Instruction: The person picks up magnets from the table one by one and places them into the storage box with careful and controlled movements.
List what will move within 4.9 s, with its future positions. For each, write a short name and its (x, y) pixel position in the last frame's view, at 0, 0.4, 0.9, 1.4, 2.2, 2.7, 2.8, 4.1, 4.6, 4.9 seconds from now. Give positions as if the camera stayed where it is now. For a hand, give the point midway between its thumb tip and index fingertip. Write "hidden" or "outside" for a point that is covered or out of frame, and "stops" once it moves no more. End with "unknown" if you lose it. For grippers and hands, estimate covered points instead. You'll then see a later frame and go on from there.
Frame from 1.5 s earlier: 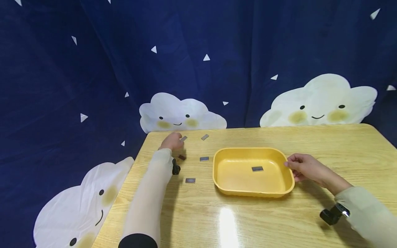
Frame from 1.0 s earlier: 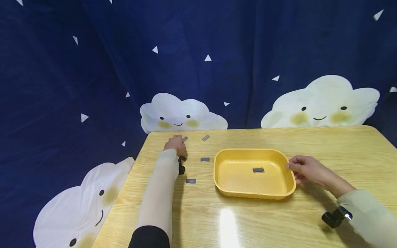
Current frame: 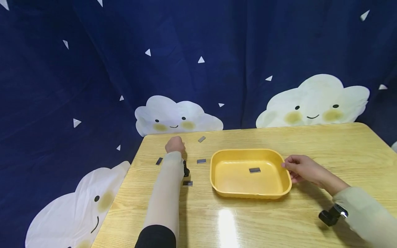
small gray rectangular magnet: hidden hidden hidden (182, 139) (179, 137) (177, 137) (177, 136) (202, 131) (213, 139) (218, 141)
left hand: (185, 146) (186, 145) (186, 147) (185, 142) (180, 140) (179, 139) (178, 139) (202, 134) (212, 141) (217, 143)

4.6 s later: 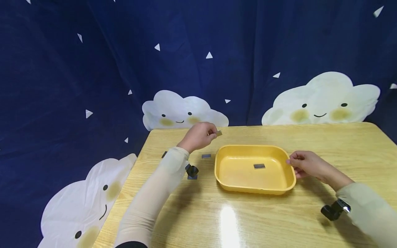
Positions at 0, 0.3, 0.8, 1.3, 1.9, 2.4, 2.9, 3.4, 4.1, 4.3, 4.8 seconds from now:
small gray rectangular magnet: (219, 134) (224, 136) (233, 147) (237, 155) (238, 159) (239, 160) (236, 163) (234, 164) stops
left hand: (218, 135) (223, 137) (232, 149) (235, 157) (237, 161) (237, 159) (234, 161) (232, 162) (232, 163) (232, 164) (232, 153)

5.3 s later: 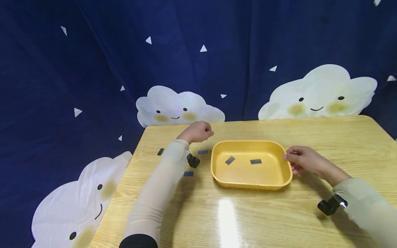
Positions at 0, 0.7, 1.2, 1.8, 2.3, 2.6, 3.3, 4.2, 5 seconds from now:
left hand: (213, 135) (201, 132) (202, 132) (203, 140) (201, 138) (201, 140) (200, 137) (204, 132) (205, 130)

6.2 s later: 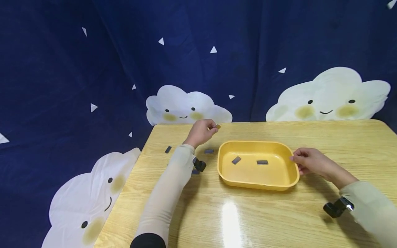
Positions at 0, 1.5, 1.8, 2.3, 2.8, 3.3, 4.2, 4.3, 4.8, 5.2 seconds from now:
small gray rectangular magnet: (218, 127) (240, 142) (243, 144) (248, 144) (251, 147) (248, 162) (249, 170) (251, 172) stops
left hand: (219, 130) (239, 145) (243, 146) (248, 146) (250, 149) (247, 162) (247, 166) (249, 166) (251, 166) (252, 169)

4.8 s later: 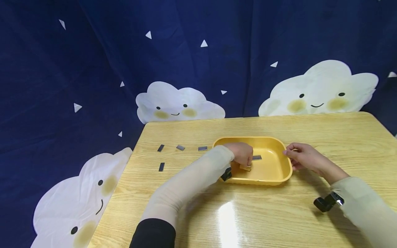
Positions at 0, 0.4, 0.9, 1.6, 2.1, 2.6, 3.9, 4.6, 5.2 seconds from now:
left hand: (245, 162) (246, 164) (244, 162) (243, 162) (246, 156) (238, 146) (198, 133) (178, 135) (168, 139)

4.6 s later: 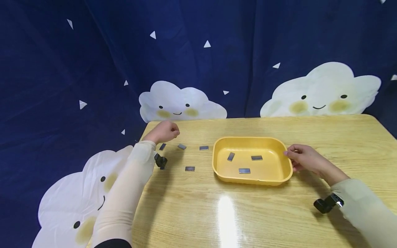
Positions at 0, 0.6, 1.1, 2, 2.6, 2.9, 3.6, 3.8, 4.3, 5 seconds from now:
left hand: (180, 134) (170, 138) (163, 142) (163, 147) (163, 148) (163, 149) (162, 149) (163, 149) (162, 149) (164, 143)

